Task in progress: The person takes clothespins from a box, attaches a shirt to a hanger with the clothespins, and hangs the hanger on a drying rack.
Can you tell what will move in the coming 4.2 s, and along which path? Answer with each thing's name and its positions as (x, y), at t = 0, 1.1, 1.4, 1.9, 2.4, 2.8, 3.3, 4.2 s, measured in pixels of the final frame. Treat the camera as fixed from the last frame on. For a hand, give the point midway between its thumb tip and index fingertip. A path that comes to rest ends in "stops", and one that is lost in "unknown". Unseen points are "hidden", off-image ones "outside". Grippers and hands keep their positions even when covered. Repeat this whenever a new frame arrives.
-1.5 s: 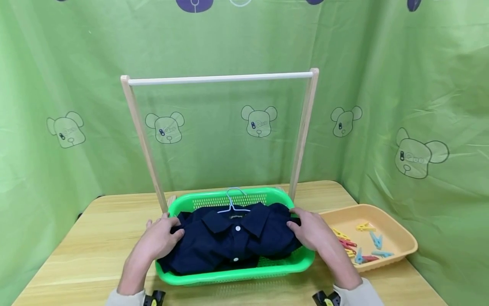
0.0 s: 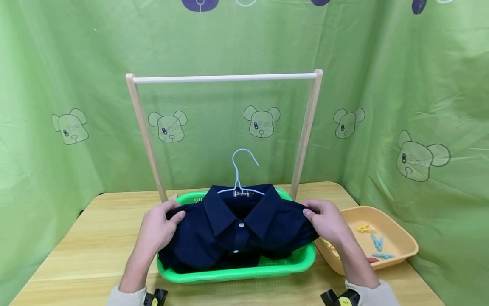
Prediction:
left hand: (197, 210) (197, 202) (195, 203) (199, 204) (198, 203) (197, 203) (193, 210) (186, 211)
right hand: (312, 210) (322, 198) (322, 196) (321, 198) (321, 197) (321, 198) (318, 198) (317, 197)

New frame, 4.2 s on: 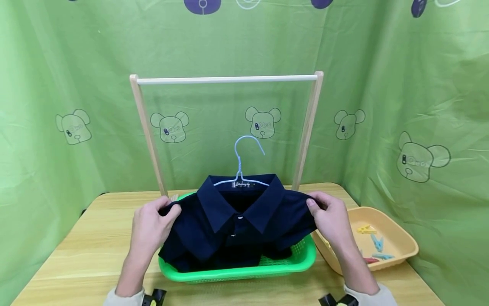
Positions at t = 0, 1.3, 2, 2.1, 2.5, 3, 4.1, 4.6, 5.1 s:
right hand: (317, 197) (329, 189) (336, 194) (337, 196) (344, 201) (350, 210) (345, 226) (344, 231) (348, 236)

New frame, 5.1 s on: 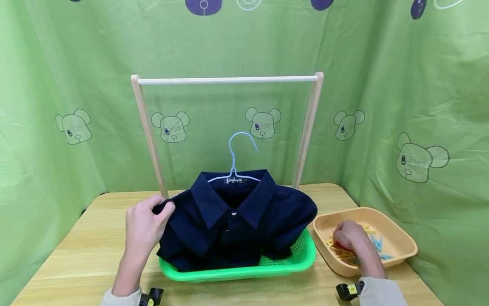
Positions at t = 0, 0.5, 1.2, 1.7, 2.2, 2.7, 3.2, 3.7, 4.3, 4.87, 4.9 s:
yellow clothespin: (335, 235) (335, 231) (336, 223) (337, 218) (337, 214) (336, 211) (332, 211) (331, 209) (328, 204) stops
right hand: (347, 236) (349, 233) (347, 227) (347, 222) (343, 212) (341, 209) (340, 206) (339, 202) (339, 195) stops

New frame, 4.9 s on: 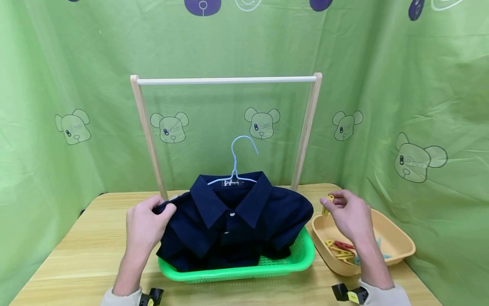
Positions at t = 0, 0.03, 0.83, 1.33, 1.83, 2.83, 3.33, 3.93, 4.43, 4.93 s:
yellow clothespin: (327, 205) (327, 205) (321, 202) (313, 199) (313, 197) (283, 187) (268, 184) (248, 182) (234, 183) (211, 181)
right hand: (337, 195) (337, 195) (330, 192) (320, 190) (320, 188) (288, 180) (274, 175) (254, 176) (239, 178) (218, 177)

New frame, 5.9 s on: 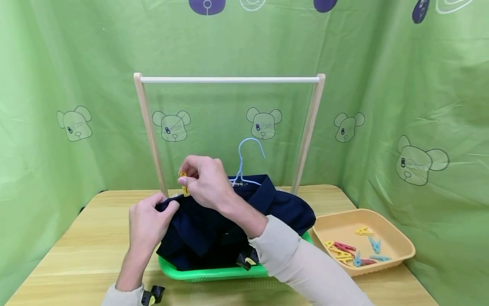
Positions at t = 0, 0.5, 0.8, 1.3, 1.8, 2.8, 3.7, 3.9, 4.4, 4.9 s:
right hand: (193, 179) (193, 180) (194, 182) (194, 182) (193, 180) (197, 174) (211, 176) (218, 176) (237, 175) (257, 181)

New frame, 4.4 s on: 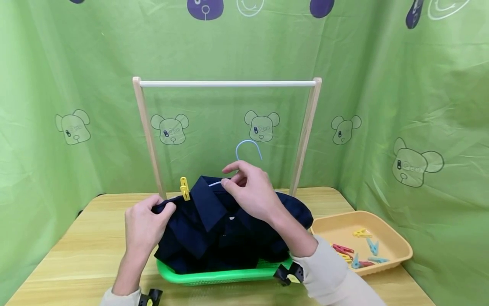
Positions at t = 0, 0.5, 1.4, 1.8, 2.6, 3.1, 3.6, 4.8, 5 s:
right hand: (235, 177) (255, 184) (292, 182) (304, 185) (318, 204) (324, 218) (329, 228) (336, 239) unknown

